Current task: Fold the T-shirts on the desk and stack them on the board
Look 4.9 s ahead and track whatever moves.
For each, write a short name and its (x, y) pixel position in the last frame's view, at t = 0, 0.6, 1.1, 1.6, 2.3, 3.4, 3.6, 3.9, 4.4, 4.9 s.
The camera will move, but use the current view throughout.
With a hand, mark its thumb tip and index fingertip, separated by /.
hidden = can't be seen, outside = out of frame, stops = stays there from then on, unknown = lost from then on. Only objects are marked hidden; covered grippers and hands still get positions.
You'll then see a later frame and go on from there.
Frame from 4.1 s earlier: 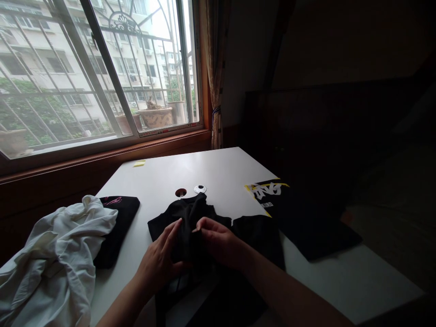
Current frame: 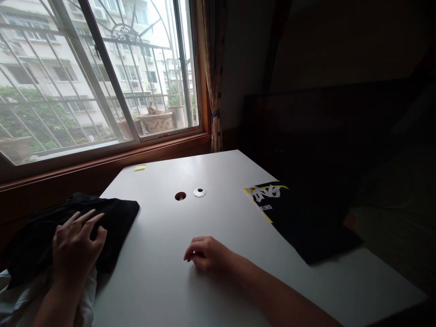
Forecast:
black T-shirt with yellow and white print: (299, 219) (299, 219) (299, 219) (302, 222) (292, 221) (243, 221) (219, 232) (209, 245) stops
left hand: (104, 226)/(104, 215) (138, 234)/(146, 230) (137, 237)/(145, 234) (137, 237)/(145, 234) (138, 238)/(145, 236) (140, 238)/(146, 239) (140, 238)/(146, 238) (138, 239)/(146, 237) (140, 240)/(149, 238) (150, 240)/(159, 237)
right hand: (196, 258)/(185, 264) (198, 255)/(187, 260) (246, 200)/(241, 196) (263, 206)/(263, 204) (255, 207)/(253, 210) (216, 233)/(215, 235) (203, 255)/(202, 255) (209, 234)/(206, 229) (216, 226)/(216, 226) (218, 217)/(215, 219)

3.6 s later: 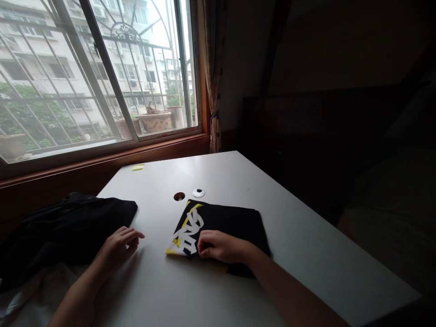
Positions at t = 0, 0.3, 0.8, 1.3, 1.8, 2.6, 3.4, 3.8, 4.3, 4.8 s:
black T-shirt with yellow and white print: (219, 233) (209, 245) (210, 245) (210, 244) (215, 238) (175, 245) (221, 248) (204, 243) (200, 241) (206, 251)
left hand: (138, 239)/(144, 239) (136, 240)/(145, 238) (139, 241)/(147, 239) (149, 240)/(158, 237) (190, 276)/(195, 234) unknown
right hand: (203, 256)/(202, 256) (209, 234)/(205, 230) (216, 227)/(215, 227) (217, 217)/(215, 220) (235, 212)/(233, 211) (221, 218)/(219, 218) (259, 189)/(258, 189) (255, 190)/(254, 191) (250, 193)/(250, 197) (220, 221)/(215, 208)

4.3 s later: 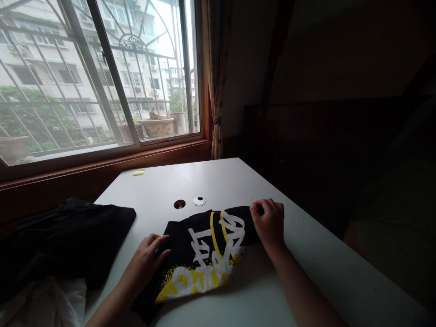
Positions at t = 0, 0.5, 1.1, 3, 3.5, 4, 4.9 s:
black T-shirt with yellow and white print: (201, 257) (208, 269) (208, 269) (205, 254) (199, 264) (201, 264) (191, 256)
left hand: (168, 248)/(169, 239) (167, 263)/(168, 267) (169, 255)/(172, 248) (143, 251)/(148, 277) (181, 267)/(191, 248) (171, 259)/(176, 262) (162, 267)/(170, 269)
right hand: (253, 204)/(254, 208) (222, 233)/(217, 218) (223, 227)/(216, 227) (251, 215)/(253, 220) (226, 229)/(227, 232) (236, 220)/(239, 224) (208, 247)/(207, 246)

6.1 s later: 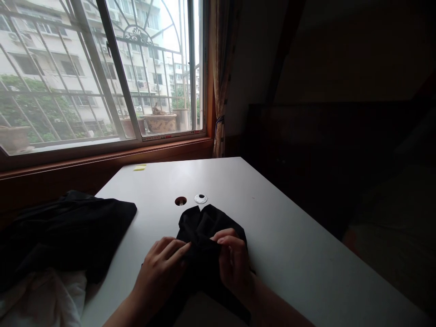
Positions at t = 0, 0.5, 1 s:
black T-shirt with yellow and white print: (202, 256) (199, 259) (187, 268)
left hand: (185, 257)/(194, 247) (188, 265)/(191, 267) (152, 251)/(165, 240)
right hand: (224, 247)/(220, 244) (221, 249)/(218, 245) (199, 246)/(196, 249)

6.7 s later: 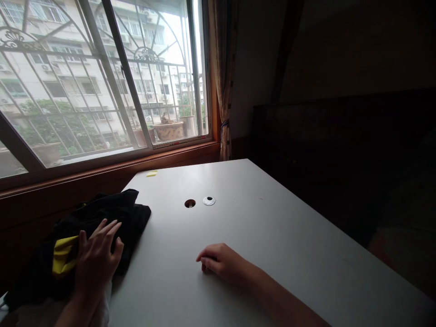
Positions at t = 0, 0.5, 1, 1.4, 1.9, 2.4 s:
left hand: (121, 239)/(124, 223) (150, 255)/(165, 251) (146, 258)/(160, 255) stops

